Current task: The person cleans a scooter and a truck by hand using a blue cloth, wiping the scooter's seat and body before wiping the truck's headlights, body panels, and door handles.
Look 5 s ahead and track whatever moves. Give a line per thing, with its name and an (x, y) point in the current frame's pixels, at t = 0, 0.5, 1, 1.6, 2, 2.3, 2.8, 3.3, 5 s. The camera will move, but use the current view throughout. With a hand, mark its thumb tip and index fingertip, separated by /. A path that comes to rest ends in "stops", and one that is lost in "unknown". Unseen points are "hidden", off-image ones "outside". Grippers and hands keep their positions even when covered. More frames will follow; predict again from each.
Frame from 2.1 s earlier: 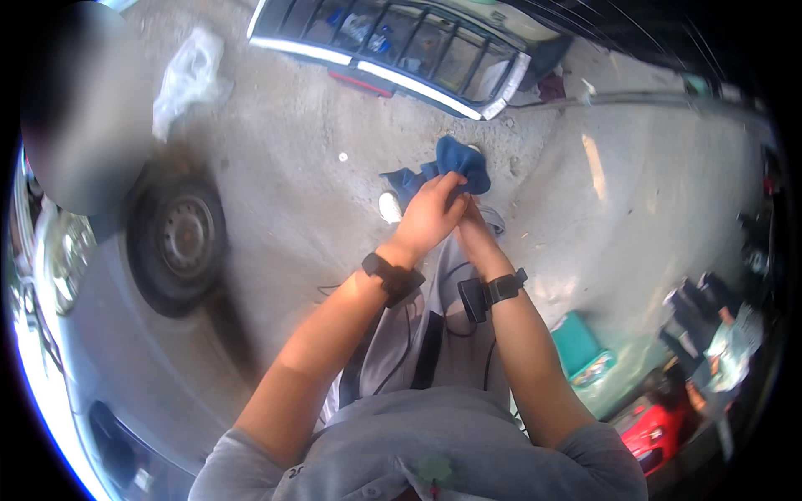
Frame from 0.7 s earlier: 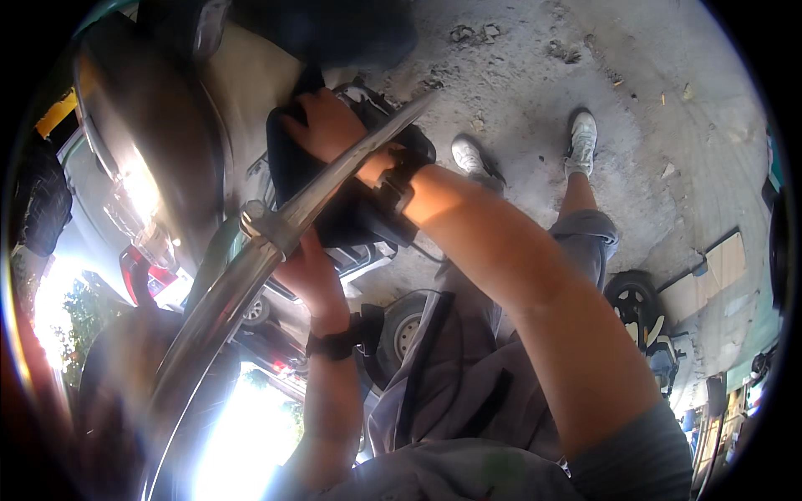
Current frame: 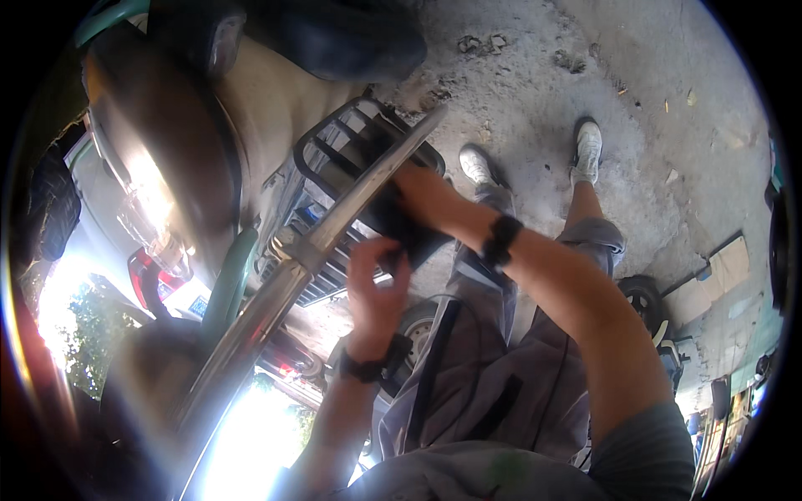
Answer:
blue cloth: (395, 213) (399, 216) (394, 179) (385, 207) (402, 146) (453, 120) (522, 167) (516, 88) (201, 17)
left hand: (398, 258)/(389, 245) (385, 242)/(374, 227) (389, 224)/(386, 212) (379, 300)/(353, 299) (421, 217)/(421, 208) (458, 193)/(460, 179) (449, 297)/(431, 265) (428, 175)/(388, 130) (274, 85)/(286, 98)
right hand: (385, 196)/(381, 170) (374, 153)/(368, 133) (377, 119)/(373, 104) (370, 242)/(369, 165) (385, 146)/(381, 126) (434, 109)/(426, 101) (555, 145)/(568, 95) (592, 25)/outside (208, 52)/(193, 51)

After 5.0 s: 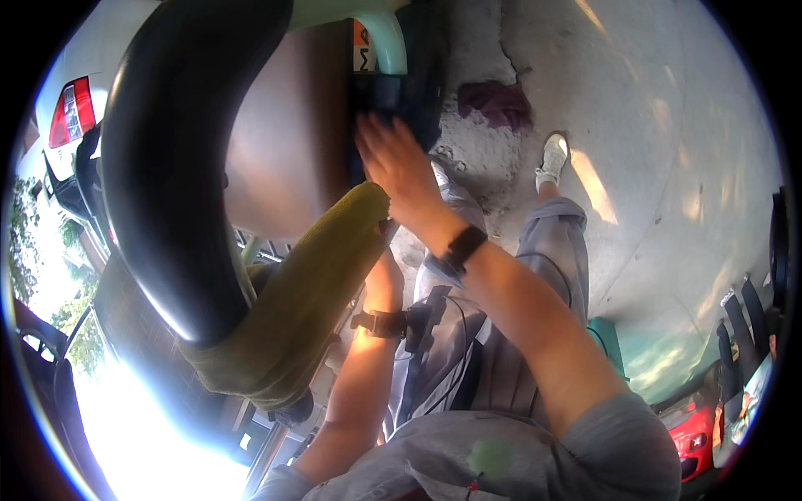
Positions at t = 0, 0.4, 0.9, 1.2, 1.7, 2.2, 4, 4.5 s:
blue cloth: (388, 113) (421, 93) (404, 119) (390, 1) (401, 107) (414, 107) (399, 31) (383, 117)
left hand: (376, 216)/(365, 202) (380, 217)/(375, 211) (362, 203)/(351, 184) (386, 137)/(377, 107) (385, 151)/(370, 119) (387, 158)/(363, 124) (391, 176)/(363, 147) (380, 176)/(351, 142)
right hand: (372, 169)/(362, 138) (375, 128)/(364, 98) (378, 159)/(364, 136) (373, 43)/(403, 1) (415, 124)/(407, 97) (412, 109)/(410, 98) (406, 1)/(403, 12) (380, 139)/(366, 108)

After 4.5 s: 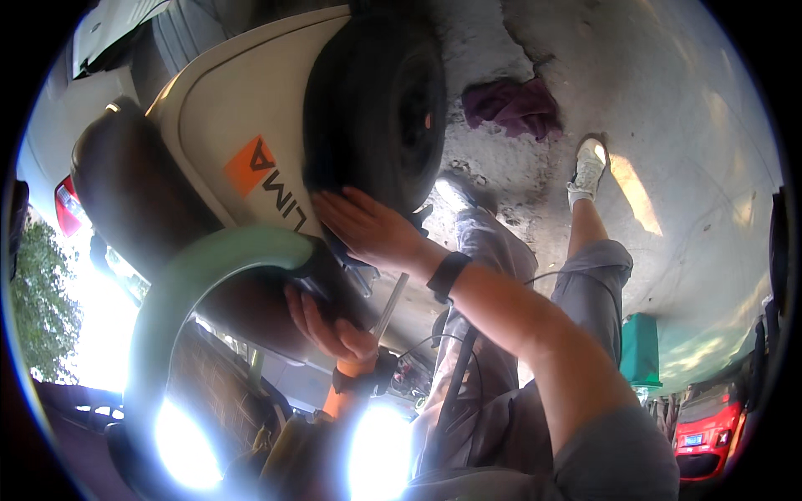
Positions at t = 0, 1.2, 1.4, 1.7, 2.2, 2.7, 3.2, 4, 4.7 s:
blue cloth: (345, 207) (318, 187) (365, 232) (332, 226) (384, 240) (288, 222) (352, 269) (317, 225) (349, 261)
left hand: (337, 325)/(298, 292) (322, 321)/(284, 284) (324, 313)/(286, 279) (313, 310)/(281, 274) (302, 321)/(283, 272) (304, 319)/(281, 276) (311, 317)/(277, 275) (299, 314)/(266, 272) (312, 316)/(268, 275)
right hand: (348, 234)/(320, 205) (323, 198)/(301, 185) (356, 263)/(341, 251) (318, 161)/(315, 129) (378, 237)/(381, 223) (303, 238)/(297, 216) (321, 305)/(319, 300) (319, 238)/(311, 221) (347, 285)/(334, 273)

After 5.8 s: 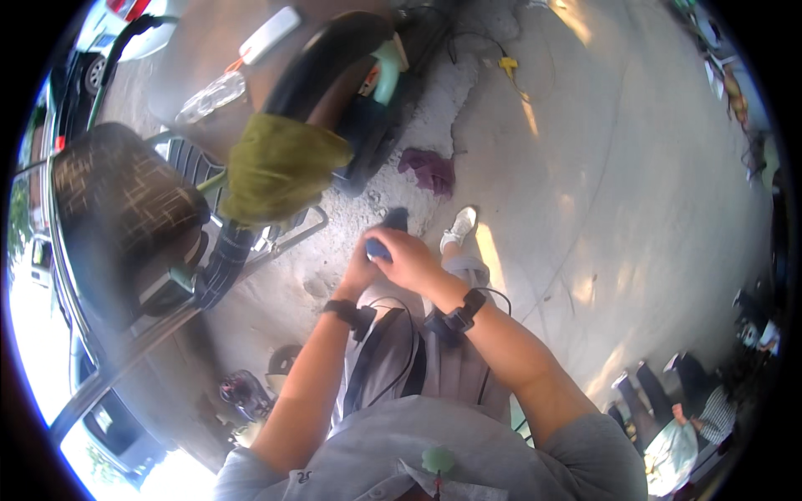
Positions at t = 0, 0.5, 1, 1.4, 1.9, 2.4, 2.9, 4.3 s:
blue cloth: (385, 238) (365, 253) (381, 236) (358, 180) (345, 175) (345, 182) (332, 167) (308, 301)
left hand: (384, 252)/(382, 226) (352, 269)/(346, 258) (361, 249)/(359, 246) (382, 185)/(369, 185) (370, 177)/(360, 176) (378, 182)/(372, 182) (363, 201)/(355, 197) (318, 308)/(302, 301)
right hand: (379, 256)/(374, 233) (383, 241)/(381, 227) (387, 219)/(388, 210) (341, 174)/(348, 167) (343, 180)/(324, 173) (356, 187)/(343, 189) (326, 168)/(318, 163) (301, 293)/(286, 296)

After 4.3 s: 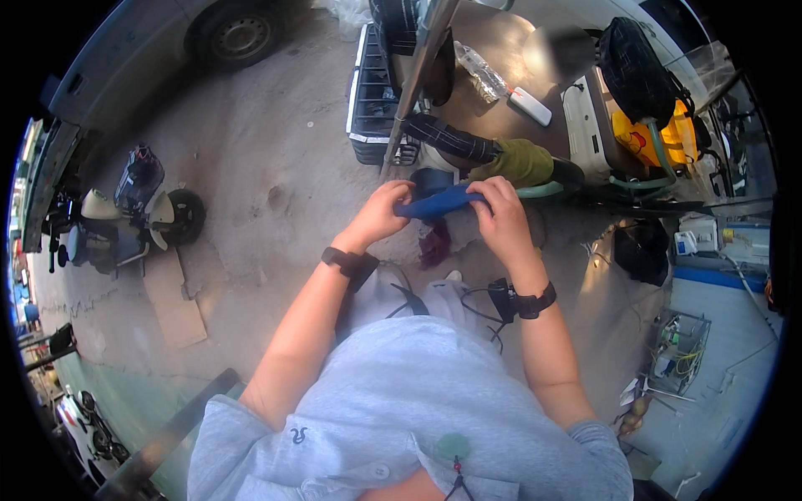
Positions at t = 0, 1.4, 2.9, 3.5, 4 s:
blue cloth: (439, 203) (245, 158) outside outside outside
left hand: (404, 211)/(406, 196) (213, 163)/(222, 158) outside outside outside
right hand: (475, 200)/(474, 191) (282, 118)/(264, 116) outside outside outside

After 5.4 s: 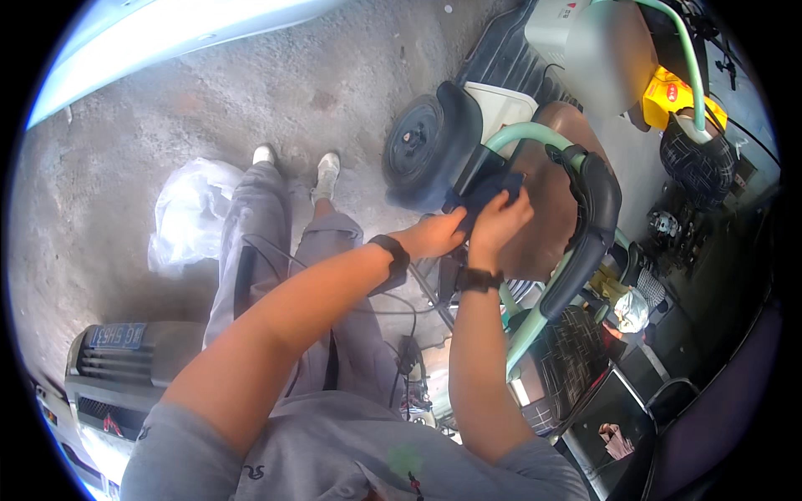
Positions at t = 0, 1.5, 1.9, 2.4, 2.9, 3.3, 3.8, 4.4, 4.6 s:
blue cloth: (489, 194) (448, 94) (454, 116) (463, 122) (441, 163) (425, 201) (434, 133) (432, 155) (425, 183)
left hand: (460, 238)/(462, 218) (434, 124)/(434, 113) (429, 152)/(428, 145) (438, 162)/(436, 154) (404, 195)/(405, 188) (369, 222)/(369, 221) (401, 151)/(401, 145) (393, 186)/(395, 180) (371, 214)/(373, 210)
right hand: (506, 195)/(520, 191) (458, 72)/(460, 54) (459, 102)/(469, 90) (463, 106)/(482, 86) (455, 138)/(482, 128) (430, 195)/(458, 190) (454, 104)/(471, 100) (441, 144)/(453, 118) (423, 189)/(440, 160)

